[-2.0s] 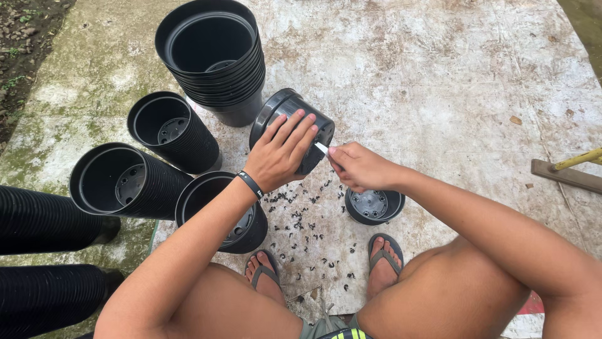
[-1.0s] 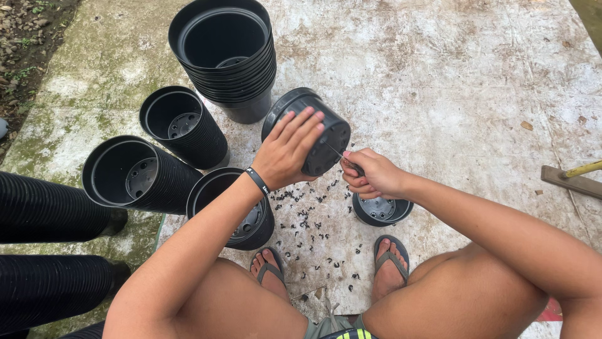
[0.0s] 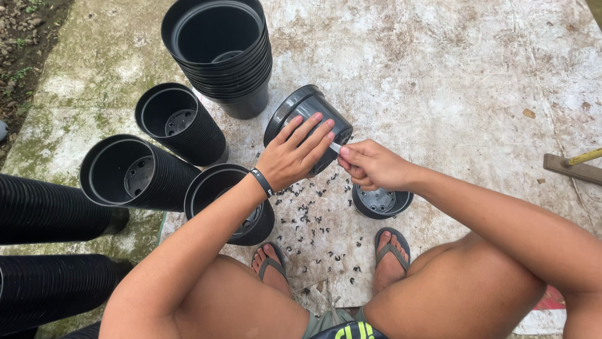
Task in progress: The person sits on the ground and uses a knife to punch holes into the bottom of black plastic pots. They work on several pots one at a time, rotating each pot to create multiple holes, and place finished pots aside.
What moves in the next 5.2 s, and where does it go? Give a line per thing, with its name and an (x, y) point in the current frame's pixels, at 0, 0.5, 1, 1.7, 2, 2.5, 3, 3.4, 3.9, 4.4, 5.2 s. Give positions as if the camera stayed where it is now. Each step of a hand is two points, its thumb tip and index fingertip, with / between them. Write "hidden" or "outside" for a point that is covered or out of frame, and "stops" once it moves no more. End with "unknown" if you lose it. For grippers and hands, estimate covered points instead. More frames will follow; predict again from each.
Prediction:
small knife: (341, 151) (345, 138) (363, 133) (352, 140) (354, 139) (345, 139) (348, 131) (348, 139) (353, 145) (347, 139) (349, 137)
black plastic pot: (309, 128) (296, 129) (304, 137) (305, 142) (304, 142) (297, 122) (296, 118) (298, 119) (302, 115) (302, 118) (291, 110)
left hand: (315, 154)/(331, 133) (313, 166)/(288, 97) (316, 176)/(296, 102) (316, 182)/(301, 106) (319, 179)/(308, 110) (301, 174)/(326, 122) (313, 159)/(326, 119) (313, 157)/(325, 121) (313, 145)/(327, 130) (314, 144)/(328, 130) (314, 153)/(290, 96)
right hand: (343, 149)/(350, 169) (350, 144)/(357, 163) (362, 142)/(365, 138) (356, 145)/(366, 142) (353, 142)/(373, 137) (347, 139)/(359, 162) (352, 133)/(365, 142) (350, 135)/(358, 158) (353, 140)/(368, 156) (343, 145)/(357, 160) (352, 137)/(357, 162)

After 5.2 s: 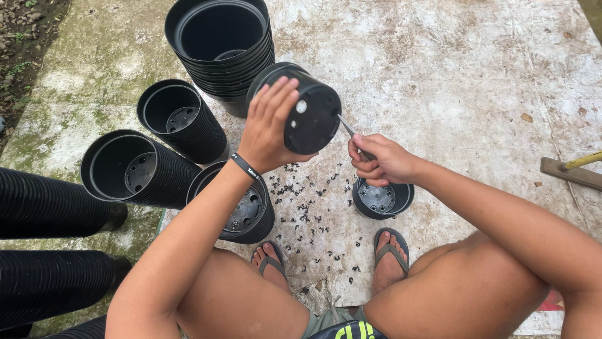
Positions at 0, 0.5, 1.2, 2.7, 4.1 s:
black plastic pot: (296, 107) (302, 120) (311, 121) (307, 118) (307, 135)
left hand: (317, 150)/(296, 93) (311, 162)/(286, 85) (324, 163)/(318, 106) (317, 161)/(320, 100) (317, 174)/(306, 100)
right hand: (356, 135)/(360, 160) (357, 135)/(360, 143) (361, 127)/(369, 148) (354, 133)/(357, 147) (357, 150)/(365, 142)

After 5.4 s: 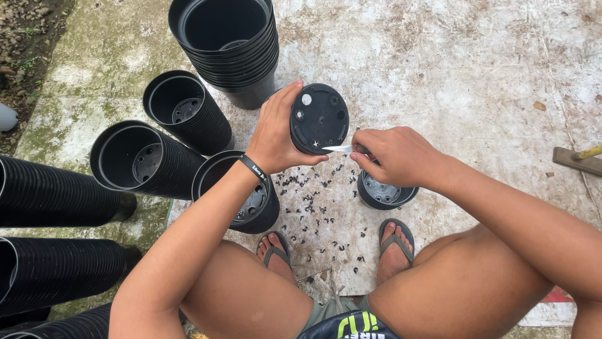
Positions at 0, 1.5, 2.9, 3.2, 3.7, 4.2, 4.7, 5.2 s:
small knife: (349, 149) (346, 153) (340, 144) (340, 149) (342, 147) (337, 152) (340, 166) (338, 150)
black plastic pot: (312, 118) (314, 125) (305, 109) (306, 110) (301, 108) (303, 104) (308, 106) (304, 101)
left hand: (325, 160)/(299, 82) (329, 165)/(312, 93) (326, 150)/(325, 92) (324, 152)/(330, 96) (321, 150)/(319, 92) (322, 146)/(320, 96) (328, 150)/(325, 106) (328, 143)/(325, 93)
right hand: (354, 158)/(362, 152) (351, 163)/(360, 157) (341, 152)/(358, 149) (340, 149)/(349, 162) (347, 155)/(360, 154) (336, 156)/(345, 171) (341, 161)/(360, 176) (340, 158)/(354, 152)

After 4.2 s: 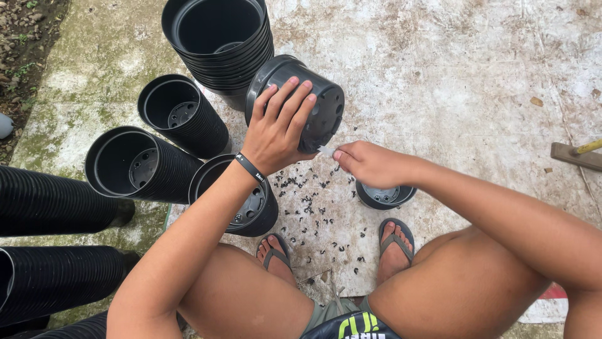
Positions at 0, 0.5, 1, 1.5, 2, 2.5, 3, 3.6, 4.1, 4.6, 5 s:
small knife: (332, 152) (336, 165) (333, 149) (332, 162) (331, 157) (332, 161) (325, 160) (336, 157) (332, 149) (327, 150) (334, 151)
black plastic pot: (296, 104) (302, 106) (298, 101) (303, 110) (302, 105) (299, 101) (291, 103) (295, 113) (295, 118) (298, 113) (283, 110)
left hand: (317, 146)/(313, 95) (324, 149)/(318, 106) (323, 143)/(318, 93) (313, 130)/(324, 110) (324, 138)/(311, 115) (310, 133)/(311, 117) (318, 145)/(298, 98) (319, 153)/(308, 96) (318, 157)/(313, 99) (316, 157)/(321, 103) (311, 145)/(289, 86)
right hand: (331, 155)/(341, 170) (337, 160)/(356, 175) (335, 158)/(350, 150) (329, 169)/(347, 181) (333, 156)/(351, 178) (337, 151)/(350, 179) (327, 171)/(331, 178) (339, 171)/(348, 161) (334, 157)/(357, 153) (326, 150)/(342, 171) (336, 155)/(351, 163)

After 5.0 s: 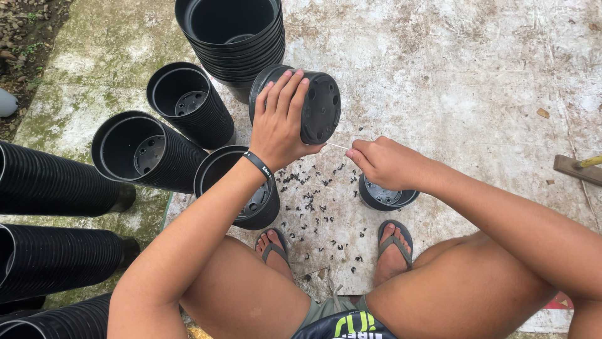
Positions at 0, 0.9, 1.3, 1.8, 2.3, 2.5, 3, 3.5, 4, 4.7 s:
small knife: (345, 149) (361, 138) (365, 132) (397, 128) (398, 126) (397, 127) (397, 125) (417, 95) (393, 104) (390, 117)
black plastic pot: (296, 105) (206, 102) (214, 177) (230, 183) stops
black plastic pot: (388, 185) (388, 185) (388, 185) (388, 185) (395, 175) (396, 174) (396, 175) (379, 145) (373, 135) (362, 141)
left hand: (321, 142)/(306, 80) (248, 144)/(235, 64) (283, 226)/(285, 158) (394, 223)/(399, 194) (397, 201)/(389, 203) (396, 203)/(387, 205) (399, 204)/(391, 205) (352, 138)/(362, 142) (368, 160)/(327, 115) (379, 174)/(350, 109)
right hand: (347, 153)/(360, 162) (362, 142)/(373, 153) (367, 136)/(379, 149) (395, 127)/(405, 135) (396, 128)/(405, 138) (395, 128)/(406, 137) (396, 127)/(408, 137) (394, 111)/(418, 111) (381, 157)/(397, 103) (395, 122)/(406, 123)

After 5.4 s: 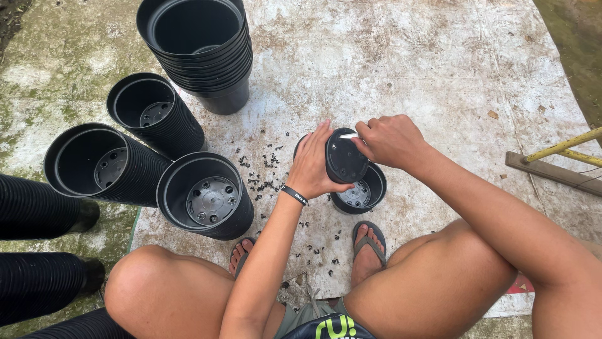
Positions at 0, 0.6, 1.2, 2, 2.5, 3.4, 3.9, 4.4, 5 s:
small knife: (355, 136) (347, 145) (349, 145) (352, 150) (346, 150) (348, 154) (343, 154) (343, 151) (336, 142)
black plastic pot: (334, 156) (331, 161) (327, 161) (322, 151) (323, 154) (324, 149) (322, 154) (316, 146) (316, 154)
left hand: (351, 187)/(332, 129) (349, 188)/(335, 133) (345, 186)/(337, 137) (339, 180)/(336, 137) (338, 182)/(337, 141) (340, 180)/(334, 142) (341, 179)/(332, 142) (337, 173)/(328, 141) (340, 178)/(320, 135)
right hand: (354, 140)/(370, 136) (345, 146)/(366, 142) (344, 146)/(356, 151) (353, 151)/(362, 167) (343, 151)/(358, 164) (349, 156)/(367, 167) (344, 159)/(354, 157) (340, 146)/(348, 164) (351, 149)/(354, 144)

